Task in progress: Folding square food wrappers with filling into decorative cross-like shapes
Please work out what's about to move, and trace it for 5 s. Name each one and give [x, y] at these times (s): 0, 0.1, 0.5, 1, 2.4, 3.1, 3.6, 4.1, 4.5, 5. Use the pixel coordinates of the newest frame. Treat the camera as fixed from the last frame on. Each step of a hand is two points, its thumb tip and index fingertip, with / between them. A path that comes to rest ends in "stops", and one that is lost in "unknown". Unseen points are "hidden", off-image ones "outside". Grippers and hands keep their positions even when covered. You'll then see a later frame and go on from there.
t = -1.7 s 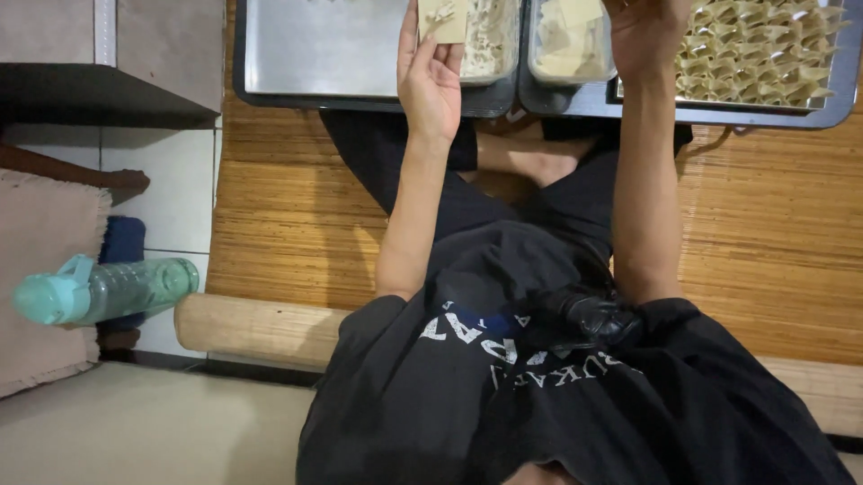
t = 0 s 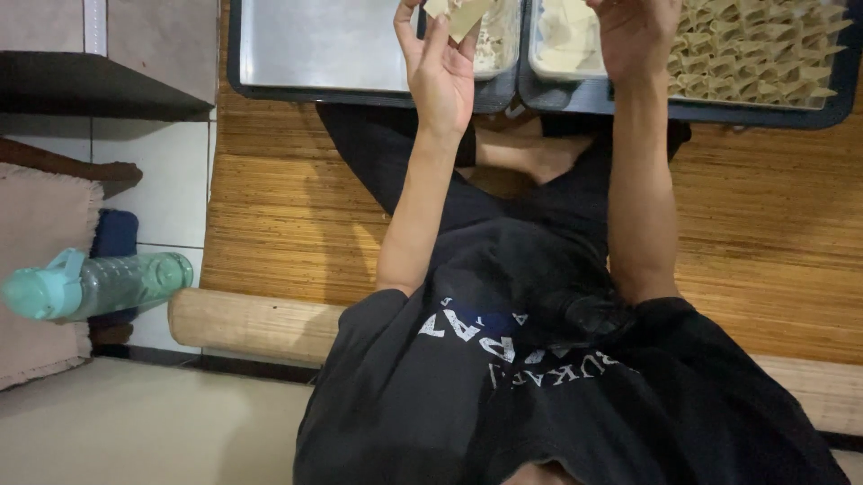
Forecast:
square yellow wrapper with filling: [457, 12] [464, 12] [462, 2] [468, 8] [465, 50] [463, 58] [471, 58] [476, 54] [479, 40] [472, 55]
metal fork: hidden hidden outside outside hidden [528, 63] stops
left hand: [444, 23]/outside [448, 23]/outside [449, 25]/outside [451, 20]/outside [441, 52]/[449, 20] [439, 57]/[447, 25] [446, 56]/[454, 26] [451, 55]/[459, 24] [453, 45]/[463, 13] [449, 57]/[457, 24]

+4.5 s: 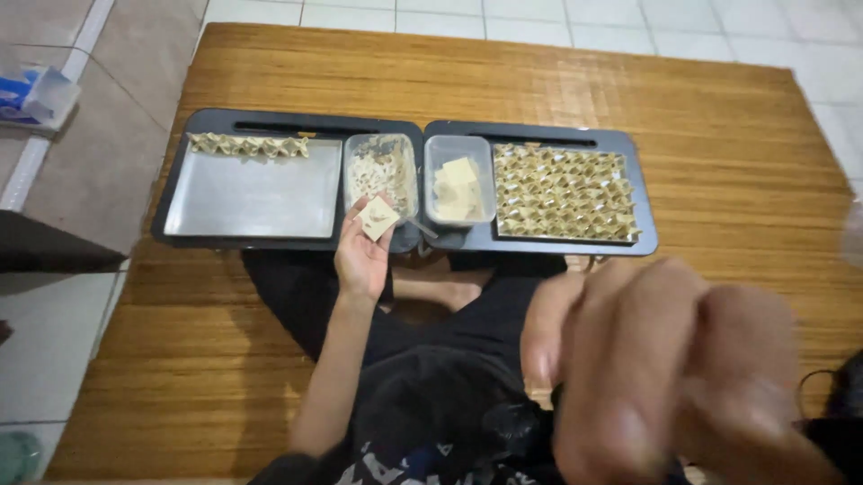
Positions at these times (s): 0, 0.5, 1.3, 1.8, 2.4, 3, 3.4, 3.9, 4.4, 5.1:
square yellow wrapper with filling: [378, 217] [374, 227] [379, 225] [377, 225] [376, 230] [365, 222] [367, 223] [381, 222] [399, 220] [407, 218]
left hand: [357, 221]/[363, 200] [356, 229]/[360, 207] [360, 226]/[363, 204] [358, 227]/[361, 206] [364, 236]/[364, 212] [357, 226]/[356, 204] [358, 225]/[356, 203] [368, 237]/[361, 213] [387, 240]/[381, 215] [395, 245]/[386, 221]
right hand: [715, 423]/[700, 420] [704, 330]/[719, 310] [641, 339]/[713, 294] [543, 337]/[596, 277] [455, 223]/[466, 201] [455, 233]/[437, 217] [435, 253]/[419, 235] [416, 240]/[406, 216] [421, 231]/[419, 205] [424, 226]/[424, 200]

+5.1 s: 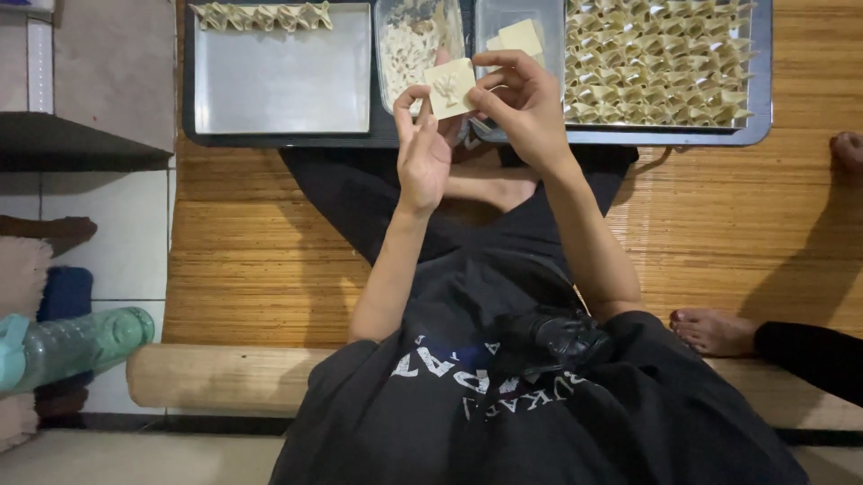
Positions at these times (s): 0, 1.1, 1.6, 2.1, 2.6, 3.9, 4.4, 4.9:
square yellow wrapper with filling: [452, 88] [453, 88] [448, 78] [443, 72] [443, 74] [440, 81] [439, 64] [439, 75]
left hand: [436, 123]/[425, 90] [431, 116]/[421, 90] [437, 104]/[419, 79] [434, 93]/[415, 67] [435, 93]/[416, 74] [429, 100]/[411, 78] [425, 88]/[407, 66] [435, 107]/[405, 69]
right hand: [473, 99]/[476, 62] [471, 97]/[480, 59] [482, 80]/[486, 42] [504, 71]/[513, 21] [509, 66]/[520, 26] unknown

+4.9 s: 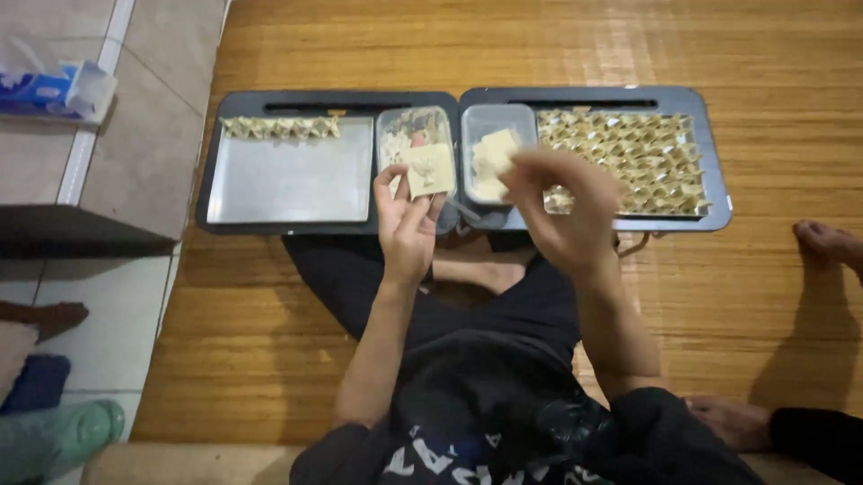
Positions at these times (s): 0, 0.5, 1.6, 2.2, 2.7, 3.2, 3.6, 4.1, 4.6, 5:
square yellow wrapper with filling: [429, 170] [426, 166] [442, 169] [445, 172] [446, 167] [447, 169] [447, 171] [446, 175] stops
left hand: [426, 194]/[401, 165] [427, 193]/[405, 172] [437, 183]/[427, 161] [441, 184]/[442, 164] [443, 180]/[436, 158] [447, 180]/[440, 160] [449, 184]/[439, 164] [446, 189]/[439, 170] [445, 190]/[445, 175] [438, 188]/[437, 173]
right hand: [500, 176]/[511, 164] [437, 183]/[445, 171] [452, 178]/[463, 144] [450, 178]/[457, 155] [453, 180]/[459, 151] [453, 174]/[460, 152] [454, 176]/[458, 153] [451, 180]/[457, 152] [443, 180]/[453, 166] [444, 183]/[451, 167]

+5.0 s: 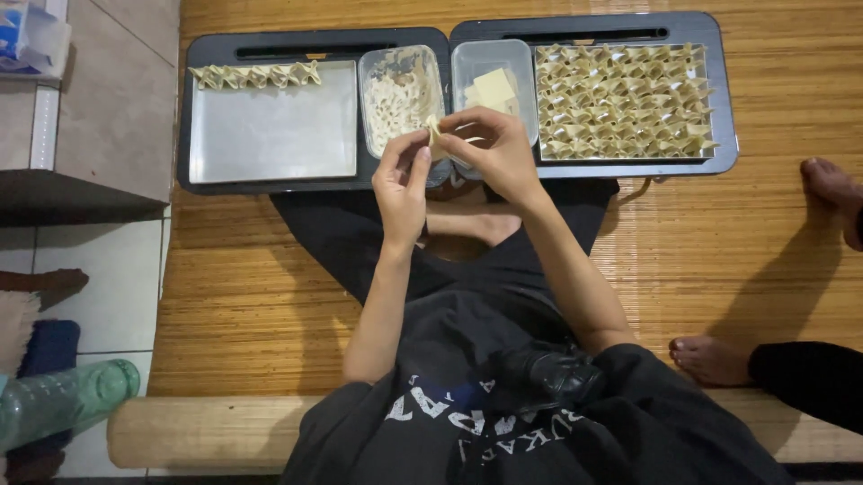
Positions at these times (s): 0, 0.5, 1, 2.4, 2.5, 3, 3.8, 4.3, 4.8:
left hand: [430, 149]/[430, 132] [419, 148]/[419, 128] [449, 170]/[413, 117] [435, 151]/[429, 136] [436, 150]/[430, 135] [436, 149]/[430, 134] [444, 151]/[439, 141] [444, 156]/[442, 147] [425, 154]/[426, 140]
right hand: [437, 143]/[444, 124] [462, 127]/[458, 123] [461, 135]/[461, 133] [445, 149]/[446, 129] [443, 150]/[445, 130] [443, 152]/[444, 131] [445, 141]/[454, 134] [446, 150]/[452, 136] [463, 139]/[462, 133]

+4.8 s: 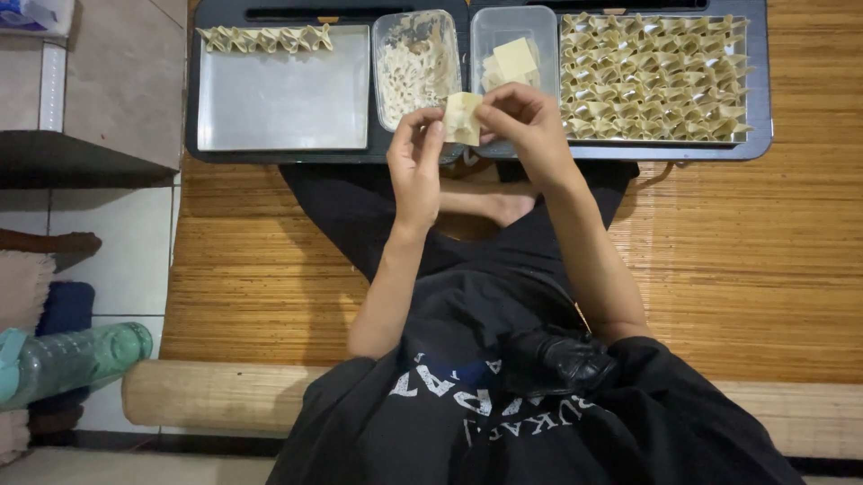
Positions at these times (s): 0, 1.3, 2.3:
square yellow wrapper with filling: [462, 119] [465, 127] [476, 136]
left hand: [439, 130]/[441, 115] [483, 160]/[445, 94] [465, 152]/[454, 117]

